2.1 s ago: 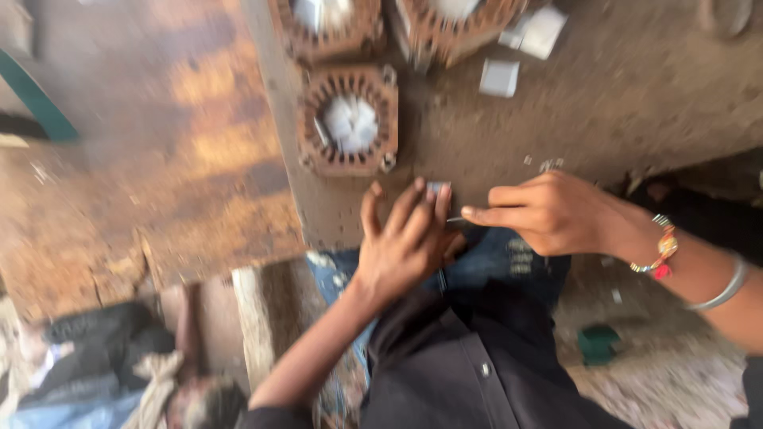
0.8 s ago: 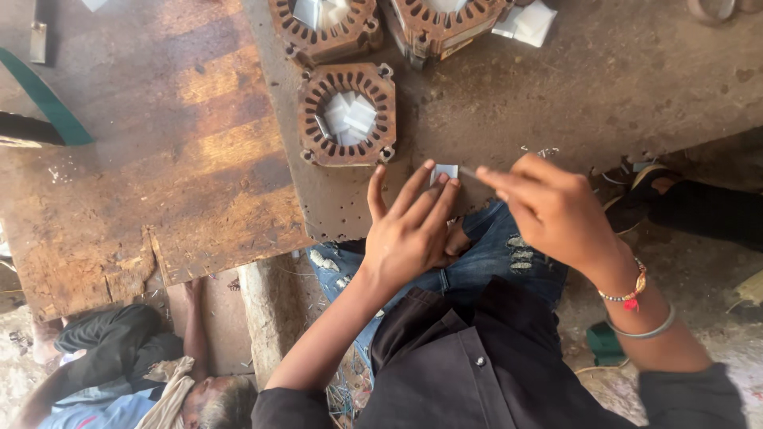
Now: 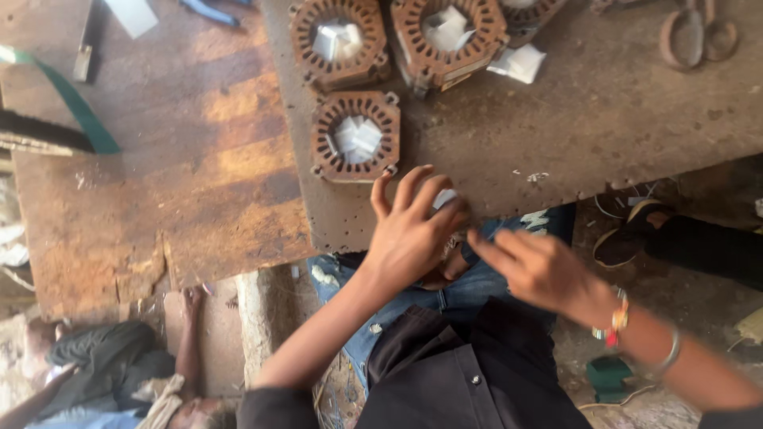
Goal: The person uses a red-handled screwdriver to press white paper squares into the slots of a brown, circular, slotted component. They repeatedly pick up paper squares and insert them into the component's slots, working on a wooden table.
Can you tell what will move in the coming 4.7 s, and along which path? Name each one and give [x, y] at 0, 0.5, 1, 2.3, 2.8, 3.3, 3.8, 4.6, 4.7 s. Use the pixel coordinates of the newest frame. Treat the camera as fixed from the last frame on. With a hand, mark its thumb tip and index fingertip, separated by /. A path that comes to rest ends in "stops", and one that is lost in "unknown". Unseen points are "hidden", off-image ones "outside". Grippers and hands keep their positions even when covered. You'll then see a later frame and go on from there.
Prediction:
red-handled screwdriver: [467, 238] [487, 227] [455, 210] [458, 217] [473, 187] [508, 179] [557, 170] stops
white paper square: [444, 198] [434, 213] [426, 198] [430, 201] [433, 225] hidden hidden hidden hidden
left hand: [451, 233]/[455, 206] [429, 237]/[443, 209] [435, 236]/[437, 207] [446, 245]/[440, 215] [441, 251]/[443, 236] [369, 142]/[367, 133] [397, 150]/[391, 140] [519, 105]/[538, 63] [536, 102]/[534, 61]
right hand: [509, 251]/[473, 231] [511, 243]/[491, 221] [497, 231]/[458, 206] [502, 232]/[464, 213] [491, 198]/[475, 184] [512, 174]/[498, 159] [565, 158]/[551, 145] stops

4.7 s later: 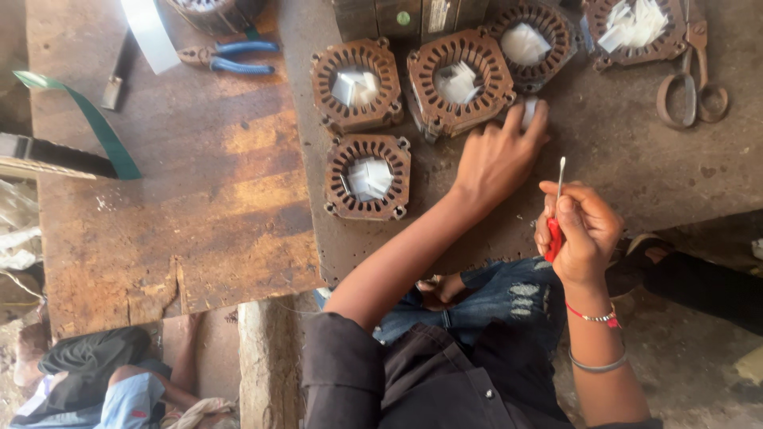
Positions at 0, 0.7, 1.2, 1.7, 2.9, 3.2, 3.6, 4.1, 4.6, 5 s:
red-handled screwdriver: [557, 211] [553, 214] [555, 215] [558, 206] [476, 235] [471, 238] [471, 244] [478, 267] [460, 239] [459, 253]
white paper square: hidden hidden hidden hidden [456, 226] [450, 226] [449, 228] [430, 235] [442, 229] hidden
white paper square: hidden hidden hidden [508, 165] [489, 154] stops
left hand: [536, 143]/[536, 107] [523, 145]/[531, 116] [515, 158]/[533, 118] [480, 184]/[502, 143] [447, 271]/[461, 235] [449, 266]/[457, 235] [451, 251]/[460, 220] [434, 255]/[438, 237] [438, 269]/[445, 235] [445, 265]/[443, 228]
right hand: [562, 200]/[546, 188] [559, 202]/[542, 193] [559, 203]/[544, 195] [563, 196]/[547, 189] [517, 254]/[482, 231] [511, 255]/[476, 234] [502, 253]/[483, 240] [517, 278]/[482, 264] [502, 255]/[465, 235] [489, 261]/[469, 250]

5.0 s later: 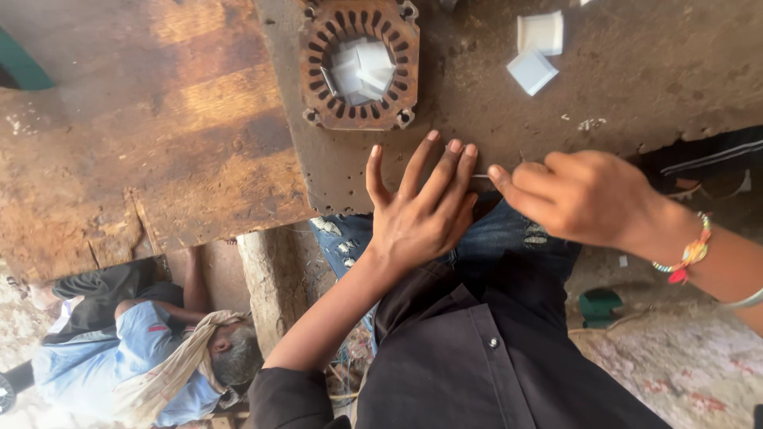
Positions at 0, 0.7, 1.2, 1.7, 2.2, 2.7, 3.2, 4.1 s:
red-handled screwdriver: [486, 176] [604, 133] [586, 141] [496, 169] [497, 177] [513, 174] [488, 154] [486, 158]
white paper square: [532, 72] [532, 72] [472, 138] [467, 156] [460, 156] stops
left hand: [469, 192]/[469, 147] [432, 106]/[457, 59] [474, 182]/[485, 138] [459, 200]/[478, 168] [480, 180]/[477, 145] [449, 194]/[461, 163] [461, 201]/[467, 161] [451, 192]/[465, 166]
right hand: [525, 185]/[500, 172] [613, 124]/[607, 102] [596, 126]/[584, 113] [549, 178]/[508, 163] [546, 183]/[508, 171] [544, 189]/[524, 171] [518, 172]/[494, 151] [520, 173]/[495, 161]

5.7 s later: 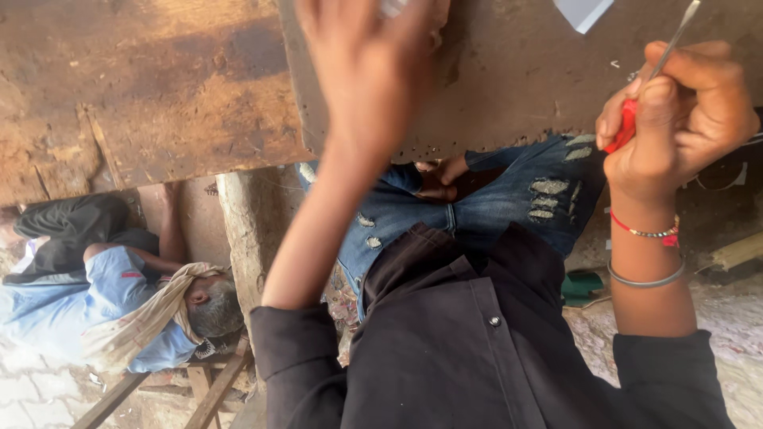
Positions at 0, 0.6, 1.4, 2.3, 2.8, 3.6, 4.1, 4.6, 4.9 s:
red-handled screwdriver: [650, 81] [630, 91] [537, 98] [558, 120] [569, 132] [536, 94] [526, 116] [522, 118] [515, 114]
white paper square: [582, 10] [514, 76] [503, 94] [490, 78] [509, 88] [499, 96] [499, 101] [495, 92] [494, 103]
right hand: [658, 78]/[651, 66] [634, 80]/[627, 63] [577, 129]/[544, 99] [556, 158]/[529, 139] [602, 151]/[583, 128] [578, 113]/[546, 92] [584, 133]/[534, 111] [580, 150]/[533, 112] [569, 145]/[528, 108]

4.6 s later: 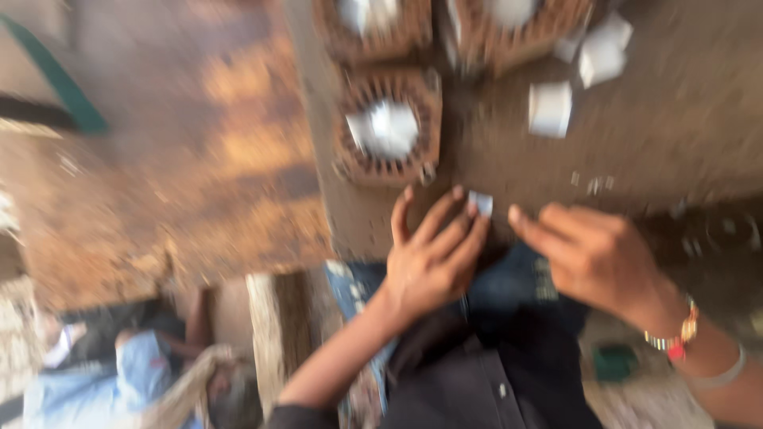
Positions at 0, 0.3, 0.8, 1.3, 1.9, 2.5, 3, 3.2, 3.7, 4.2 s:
red-handled screwdriver: [505, 218] [501, 214] [496, 229] [605, 177] [589, 172] [497, 188] [486, 187] [480, 204] [519, 235] [490, 199]
white paper square: [550, 108] [550, 108] [550, 108] [550, 108] [527, 135] [476, 200] [471, 187] [458, 199] [469, 206] [475, 200]
left hand: [468, 248]/[483, 216] [475, 255]/[484, 221] [472, 261]/[481, 211] [378, 159]/[398, 132] [513, 172]/[521, 132] [468, 233]/[486, 196] [470, 208]/[474, 168] [469, 217]/[472, 181] [465, 214]/[461, 188] [466, 233]/[477, 201]
right hand: [558, 242]/[513, 215] [549, 238]/[510, 210] [534, 241]/[507, 224] [611, 169]/[594, 165] [595, 165]/[577, 156] [532, 210]/[502, 187] [535, 210]/[495, 182] [540, 220]/[491, 204] [568, 248]/[528, 234] [543, 210]/[499, 192]

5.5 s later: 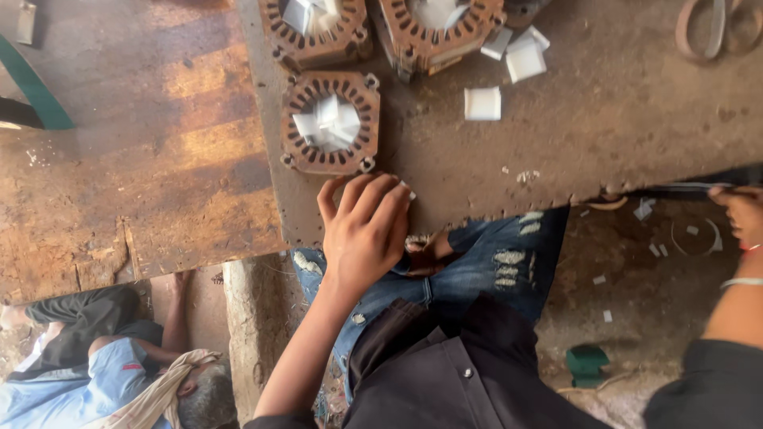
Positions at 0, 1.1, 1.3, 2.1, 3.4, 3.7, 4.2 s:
red-handled screwdriver: [713, 187] [608, 267] [612, 259] [435, 202] [544, 156] stops
white paper square: [410, 194] [421, 206] [423, 208] [413, 194] [316, 97] [316, 109] [316, 109]
left hand: [399, 204]/[405, 187] [422, 236]/[424, 221] [428, 240]/[427, 216] [427, 236]/[419, 207] [326, 121]/[315, 100] [417, 151]/[423, 124] [462, 192]/[461, 146]
right hand: [717, 159]/[718, 148] [585, 260]/[588, 252] [581, 242]/[583, 229] [487, 221]/[439, 200] [550, 147]/[537, 147] stops

